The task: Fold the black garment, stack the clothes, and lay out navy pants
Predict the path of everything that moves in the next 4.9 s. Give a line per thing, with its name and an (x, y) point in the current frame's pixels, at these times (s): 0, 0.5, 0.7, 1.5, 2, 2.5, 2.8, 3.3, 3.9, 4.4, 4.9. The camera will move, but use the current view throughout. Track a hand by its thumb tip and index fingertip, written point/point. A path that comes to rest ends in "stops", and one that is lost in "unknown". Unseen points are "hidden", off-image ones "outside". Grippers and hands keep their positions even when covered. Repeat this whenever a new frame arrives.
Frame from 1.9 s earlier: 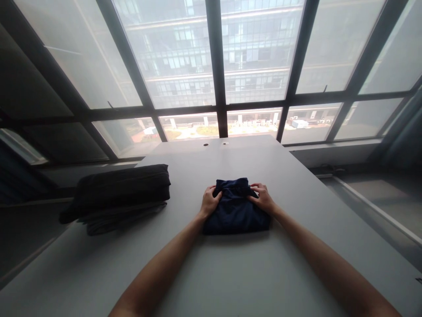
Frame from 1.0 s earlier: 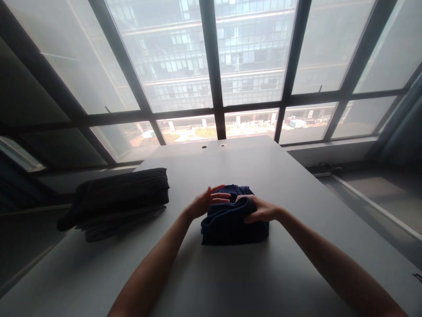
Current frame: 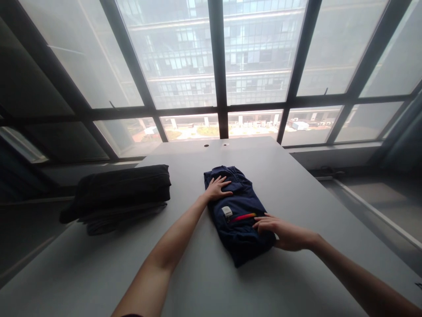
navy track pants: (238, 211) (238, 211) (238, 211) (238, 209) (238, 205) (245, 204) (246, 203) stops
left hand: (233, 194)/(232, 183) (230, 198)/(235, 185) (230, 195)/(232, 183) (221, 172)/(214, 168) (223, 174)/(224, 171) (208, 171)/(208, 170) (192, 159)/(190, 157) (191, 156)/(184, 149) (210, 168)/(206, 166) (207, 166)/(203, 163) (209, 169)/(205, 165)
right hand: (275, 243)/(258, 240) (234, 224)/(231, 209) (231, 232)/(230, 212) (234, 234)/(231, 214) (235, 235)/(230, 214) (270, 237)/(258, 224) (279, 237)/(269, 229) (295, 233)/(292, 241) (285, 234)/(277, 215) (285, 233)/(277, 216) (290, 252)/(280, 227)

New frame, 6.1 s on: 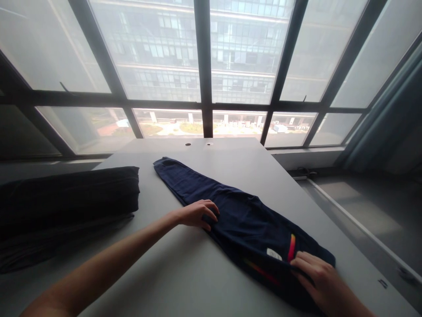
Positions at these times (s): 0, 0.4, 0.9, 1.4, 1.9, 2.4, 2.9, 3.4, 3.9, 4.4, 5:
navy track pants: (243, 222) (243, 226) (242, 221) (241, 222) (255, 229) (258, 231) (265, 212) (262, 215) (262, 215) (262, 216) (266, 216)
left hand: (211, 231)/(218, 223) (200, 205)/(214, 205) (172, 183)/(181, 177) unknown
right hand: (293, 271)/(290, 273) (301, 250)/(295, 249) (298, 241)/(292, 242) (306, 286)/(286, 259) (349, 266)/(325, 244) (347, 235)/(338, 226) (308, 173)/(307, 170) (260, 193)/(260, 186) (258, 199)/(259, 190) (259, 200)/(259, 191) (271, 189)/(270, 184)

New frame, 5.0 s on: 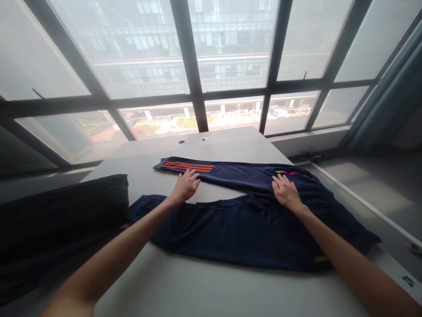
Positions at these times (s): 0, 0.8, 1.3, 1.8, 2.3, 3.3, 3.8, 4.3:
navy track pants: (264, 211) (264, 211) (264, 211) (264, 211) (264, 211) (264, 211) (264, 211) (272, 218)
left hand: (200, 180)/(201, 175) (180, 217)/(182, 201) (170, 236)/(168, 218) (176, 226)/(173, 210) (173, 214)/(172, 202) (167, 212)/(170, 200) (131, 237)/(132, 231) (135, 234)/(147, 220)
right hand: (274, 182)/(273, 177) (278, 209)/(280, 195) (297, 237)/(297, 217) (297, 237)/(295, 218) (297, 237)/(295, 218) (296, 237)/(291, 219) (330, 237)/(329, 233) (365, 262)/(344, 243)

